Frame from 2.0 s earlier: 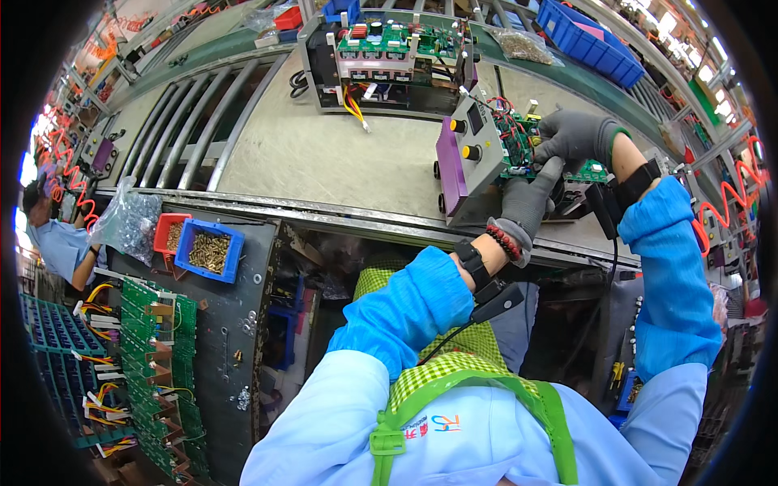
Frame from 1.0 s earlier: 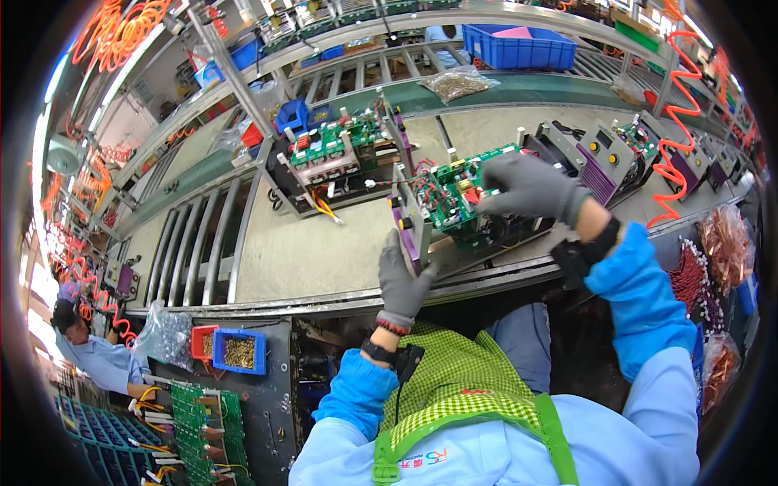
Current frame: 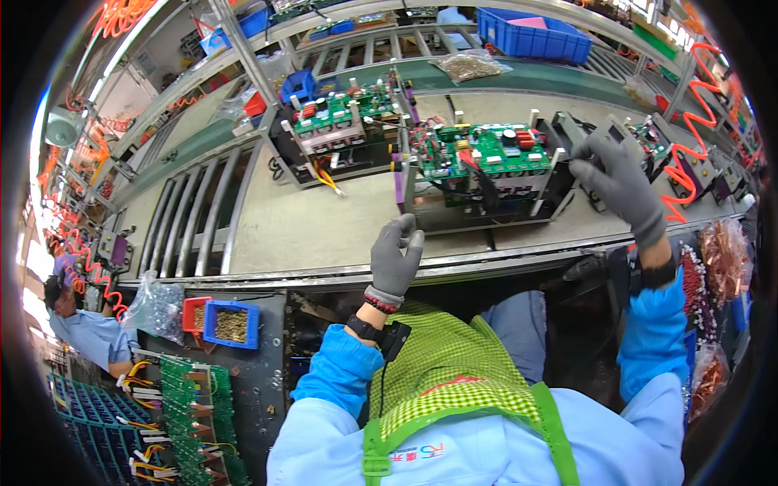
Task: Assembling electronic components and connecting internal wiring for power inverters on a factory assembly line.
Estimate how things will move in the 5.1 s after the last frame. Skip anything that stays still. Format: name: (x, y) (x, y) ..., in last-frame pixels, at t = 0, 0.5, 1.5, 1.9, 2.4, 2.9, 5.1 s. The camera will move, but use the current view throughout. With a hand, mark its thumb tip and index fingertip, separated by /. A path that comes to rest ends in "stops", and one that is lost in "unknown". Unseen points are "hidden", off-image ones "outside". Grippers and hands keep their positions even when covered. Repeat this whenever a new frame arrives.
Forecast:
left hand: (425, 233)/(406, 210) (452, 192)/(454, 194) (221, 324)/(217, 324) (204, 309)/(200, 308) (489, 245)/(493, 245) (512, 222)/(506, 224) (519, 223)/(515, 226)
right hand: (574, 172)/(578, 165) (592, 309)/(597, 304) (622, 280)/(626, 260) (603, 276)/(604, 255) (591, 273)/(598, 256) (532, 215)/(534, 219) (558, 209)/(559, 203)

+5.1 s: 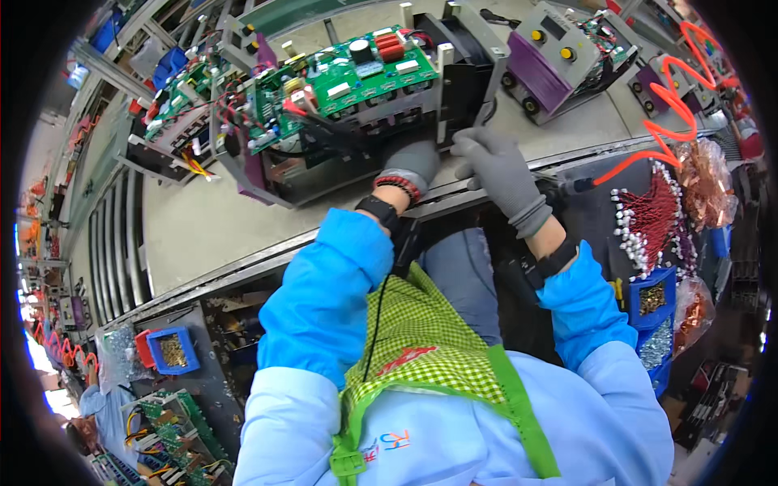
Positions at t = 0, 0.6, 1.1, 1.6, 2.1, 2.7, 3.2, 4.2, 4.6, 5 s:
pneumatic screwdriver with orange coiled hose: (543, 190) (543, 190) (543, 190) (543, 190) (543, 190) (543, 190) (543, 190) (558, 190) (581, 219) (521, 295)
left hand: (430, 150)/(427, 154) (433, 151)/(429, 156) (434, 146)/(431, 147) (443, 145)/(443, 143) (433, 149)/(434, 149) (434, 147)/(431, 146) (440, 147)/(436, 145) (405, 228)/(410, 219) (393, 210)/(404, 196) (419, 161)/(434, 174)
right hand: (467, 133)/(469, 124) (441, 133)/(453, 132) (461, 135)/(463, 137) (451, 114)/(450, 119) (455, 119)/(455, 126) (438, 137)/(436, 144) (450, 129)/(447, 141) (542, 197)/(561, 163) (599, 231)/(599, 198) (526, 340)/(516, 320)

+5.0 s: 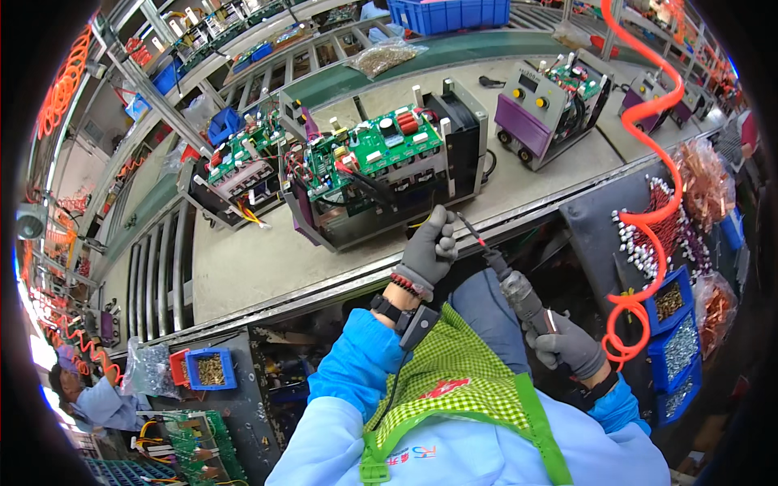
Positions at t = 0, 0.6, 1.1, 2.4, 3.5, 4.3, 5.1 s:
pneumatic screwdriver with orange coiled hose: (528, 304) (503, 317) (506, 301) (505, 293) (494, 265) (477, 269) (412, 321)
yellow-green ground wire: (417, 225) (417, 225) (423, 216) (441, 209) hidden hidden hidden
left hand: (436, 208)/(449, 218) (428, 234)/(436, 245) (415, 234)/(409, 220) (452, 211)/(456, 209) (446, 195)/(437, 196) (452, 202)/(439, 203) (195, 364)/(194, 365)
right hand: (540, 346)/(529, 332) (513, 347)/(512, 331) (518, 336)/(511, 333) (517, 323)/(513, 326) (509, 271)/(498, 295) (486, 293)/(487, 302) (450, 340)/(443, 330)

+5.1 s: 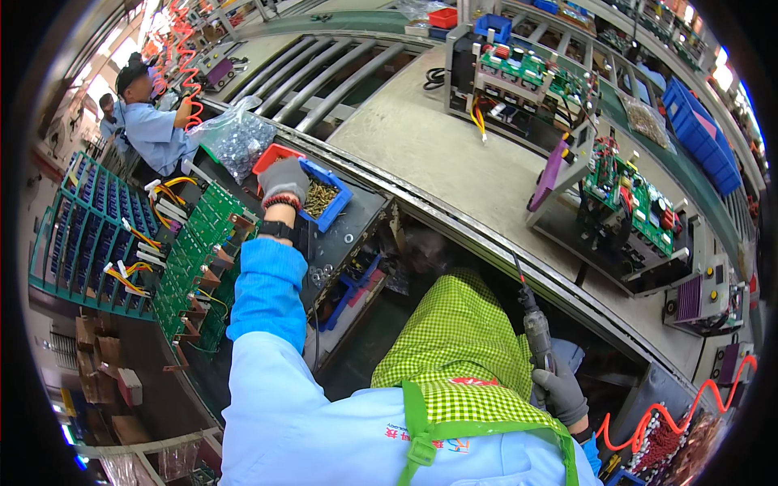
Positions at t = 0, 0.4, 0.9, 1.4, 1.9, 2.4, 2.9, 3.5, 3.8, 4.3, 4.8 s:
pneumatic screwdriver with orange coiled hose: (539, 340) (538, 338) (533, 332) (534, 330) (543, 331) (547, 345) (569, 353) (556, 350) (547, 349) (548, 325) (536, 312)
left hand: (298, 173)/(295, 172) (290, 158)/(285, 156) (301, 156)/(295, 157) (295, 153)/(289, 148) (493, 180)/(501, 198) (543, 228)/(542, 242) (562, 223)/(558, 228) (553, 240)/(553, 245) (549, 238)/(551, 244) (546, 236)/(542, 235) (545, 225)/(543, 219)
right hand: (537, 376)/(534, 362) (537, 375)/(534, 363) (532, 367)/(531, 360) (532, 367)/(532, 363) (538, 382)/(542, 362) (536, 385)/(547, 365) (559, 385)/(552, 379) (550, 380)/(544, 375) (540, 380)/(535, 379) (541, 349)/(533, 351) (526, 332)/(521, 330)

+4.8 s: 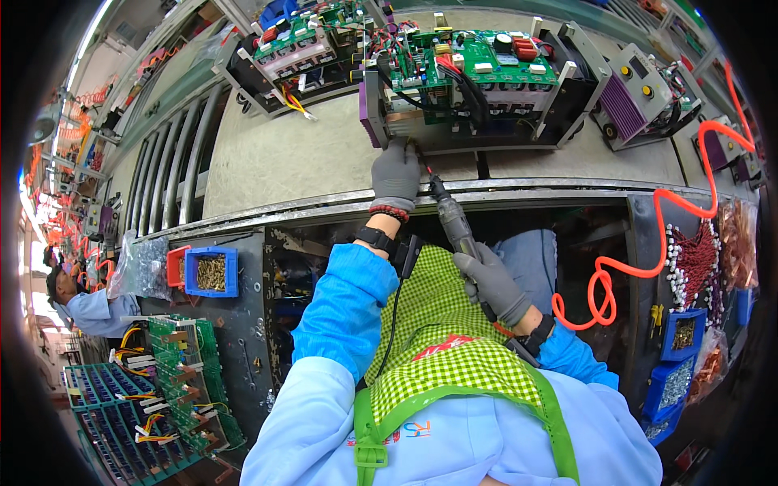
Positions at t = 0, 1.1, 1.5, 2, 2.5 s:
pneumatic screwdriver with orange coiled hose: (458, 231) (445, 245) (644, 212) (612, 209) (615, 200)
left hand: (411, 146)/(407, 141) (412, 145)/(410, 137) (380, 154)/(361, 134) (394, 153)/(391, 133) (395, 158)/(389, 132)
right hand: (457, 259)/(457, 257) (441, 286)/(444, 275) (637, 264)/(635, 235) (605, 219)/(621, 204) (574, 90)/(583, 82)

